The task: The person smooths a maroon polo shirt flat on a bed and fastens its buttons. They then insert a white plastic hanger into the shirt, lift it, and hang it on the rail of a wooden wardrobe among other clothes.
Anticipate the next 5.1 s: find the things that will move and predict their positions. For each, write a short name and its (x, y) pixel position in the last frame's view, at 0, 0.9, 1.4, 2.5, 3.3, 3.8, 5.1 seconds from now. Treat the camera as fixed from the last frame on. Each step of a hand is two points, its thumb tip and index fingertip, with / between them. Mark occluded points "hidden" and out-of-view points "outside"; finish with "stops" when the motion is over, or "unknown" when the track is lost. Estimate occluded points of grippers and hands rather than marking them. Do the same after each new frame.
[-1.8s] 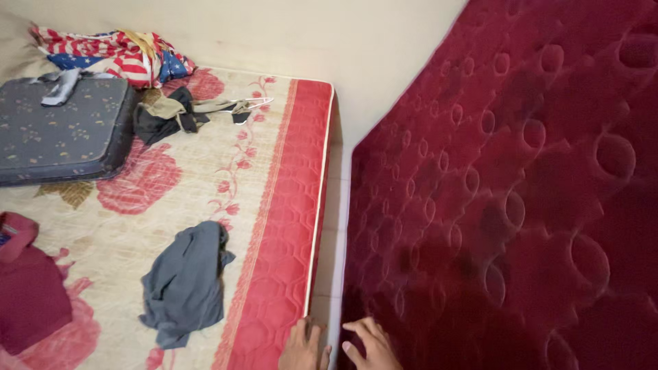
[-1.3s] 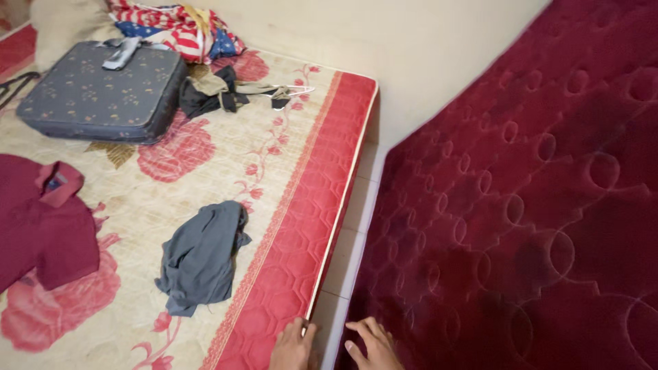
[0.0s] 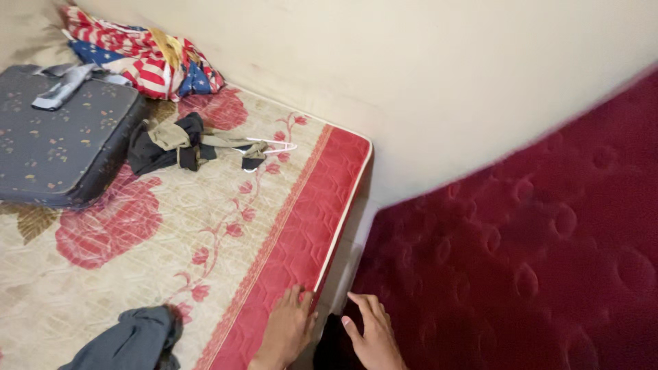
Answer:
white plastic hanger: (269, 148) (269, 148) (269, 148) (269, 148) (280, 182) (314, 200) (293, 255)
left hand: (314, 314)/(308, 294) (335, 252)/(329, 237) (326, 209)/(319, 197) (332, 221)/(315, 217) (307, 207)/(292, 210) (317, 222)/(304, 225) (304, 277)/(296, 284)
right hand: (344, 318)/(350, 291) (367, 235)/(367, 223) (353, 194)/(348, 184) (320, 180)/(315, 180) (320, 208)/(300, 202) (353, 225)/(350, 221) (325, 240)/(319, 244)

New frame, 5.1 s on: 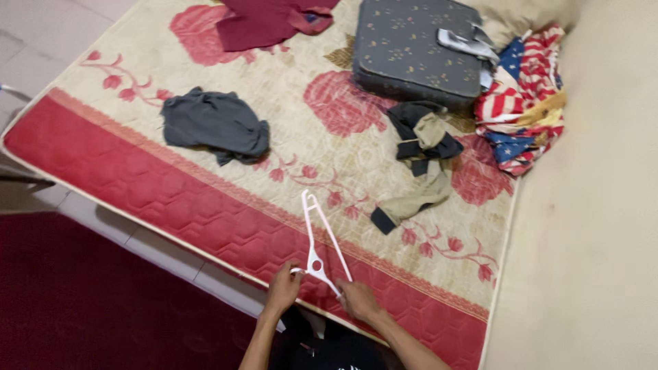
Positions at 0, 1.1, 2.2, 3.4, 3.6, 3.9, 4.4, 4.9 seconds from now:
white plastic hanger: (322, 257) (237, 235) (159, 227) (52, 145) (55, 128) (16, 105) (16, 101) (27, 78)
left hand: (303, 270)/(298, 262) (212, 272)/(184, 279) (133, 270)/(119, 274) (45, 206)/(31, 207) (25, 179)/(19, 178) outside outside outside
right hand: (342, 295)/(338, 288) (286, 237)/(275, 230) (228, 205)/(221, 202) (122, 133)/(128, 131) (135, 130)/(144, 132) (115, 120)/(129, 126) (112, 123)/(125, 130) (112, 107)/(124, 115)

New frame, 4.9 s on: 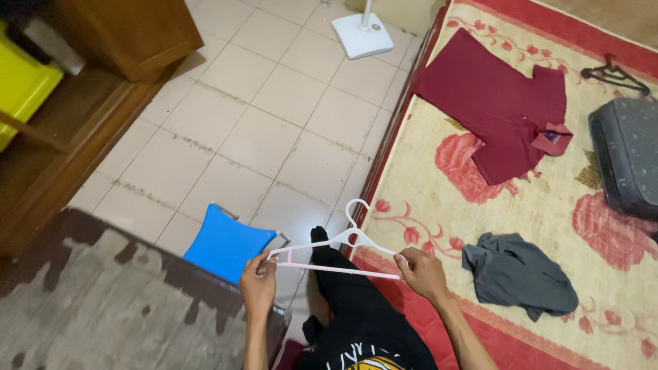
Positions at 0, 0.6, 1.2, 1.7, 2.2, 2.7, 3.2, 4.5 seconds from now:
white plastic hanger: (347, 247) (365, 172) (386, 160) (379, 132) (394, 142) (411, 143) (409, 137) (448, 146)
left hand: (272, 259)/(268, 250) (300, 182)/(293, 173) (333, 140)/(326, 126) (339, 95)/(332, 83) (359, 95)/(353, 89) (398, 83)/(402, 86) (411, 80)/(418, 83) (477, 98)/(483, 102)
right hand: (396, 256)/(400, 260) (412, 173)/(416, 179) (424, 176)/(424, 184) (401, 149)/(402, 166) (405, 130)/(402, 147) (424, 134)/(416, 148) (424, 128)/(415, 140) (461, 142)/(445, 148)

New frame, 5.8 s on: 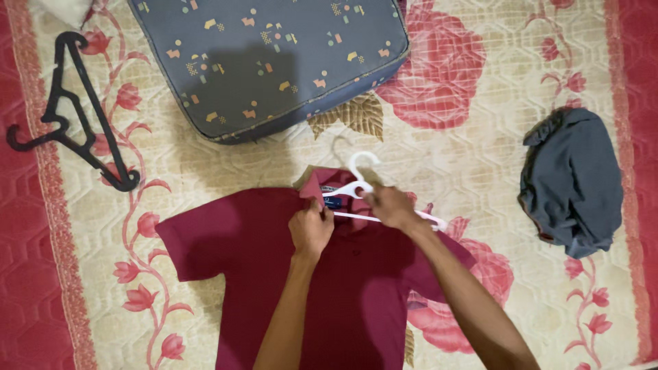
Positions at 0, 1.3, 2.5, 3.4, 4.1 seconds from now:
white plastic hanger: (357, 199) (343, 197) (341, 176) (319, 192) (315, 188)
left hand: (328, 207)/(320, 209) (331, 262)/(322, 234) (357, 203)/(360, 193) (337, 215)/(336, 214) (327, 210)/(329, 202)
right hand: (364, 194)/(366, 176) (367, 246)/(372, 232) (363, 236)/(363, 222) (395, 229)/(397, 213) (368, 229)/(364, 206)

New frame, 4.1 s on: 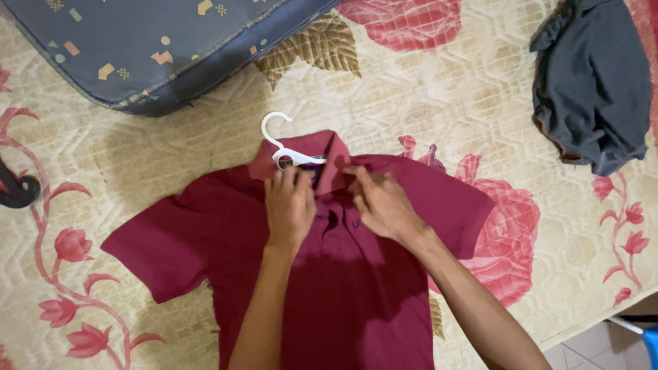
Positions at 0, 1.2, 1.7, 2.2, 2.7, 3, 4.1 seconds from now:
white plastic hanger: (288, 158) (309, 149) stops
left hand: (309, 182)/(310, 173) (308, 210)/(304, 208) (313, 204)/(311, 203) (320, 195)/(317, 191) (318, 195)/(318, 189) (320, 191)/(317, 190) (311, 193)/(310, 189)
right hand: (361, 194)/(351, 169) (323, 220)/(333, 212) (337, 206)/(334, 202) (333, 197)/(327, 191) (327, 196)/(323, 192) (323, 196)/(321, 190) (319, 195)/(315, 193)

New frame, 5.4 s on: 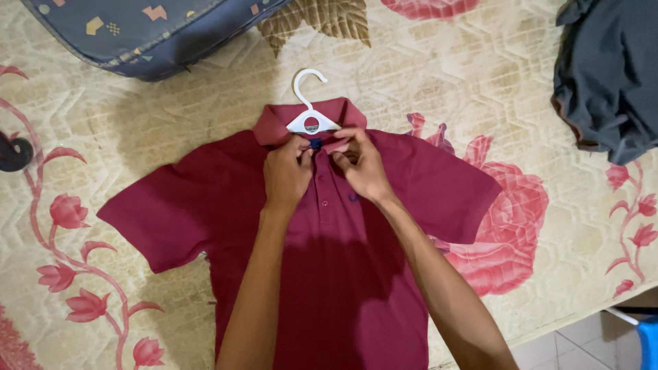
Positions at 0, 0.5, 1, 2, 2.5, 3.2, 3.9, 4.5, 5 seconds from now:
left hand: (310, 149)/(306, 143) (307, 164)/(306, 159) (310, 163)/(308, 163) (319, 159)/(316, 159) (315, 159)/(318, 146) (312, 152)/(314, 148) (313, 150)/(311, 149) (313, 155)/(309, 146) (311, 147)/(310, 132)
right hand: (336, 155)/(337, 138) (314, 165)/(328, 179) (320, 161)/(329, 169) (326, 172)/(323, 169) (327, 169)/(322, 164) (324, 161)/(318, 157) (322, 154)/(317, 153) (317, 141)/(318, 155) (330, 145)/(324, 150)

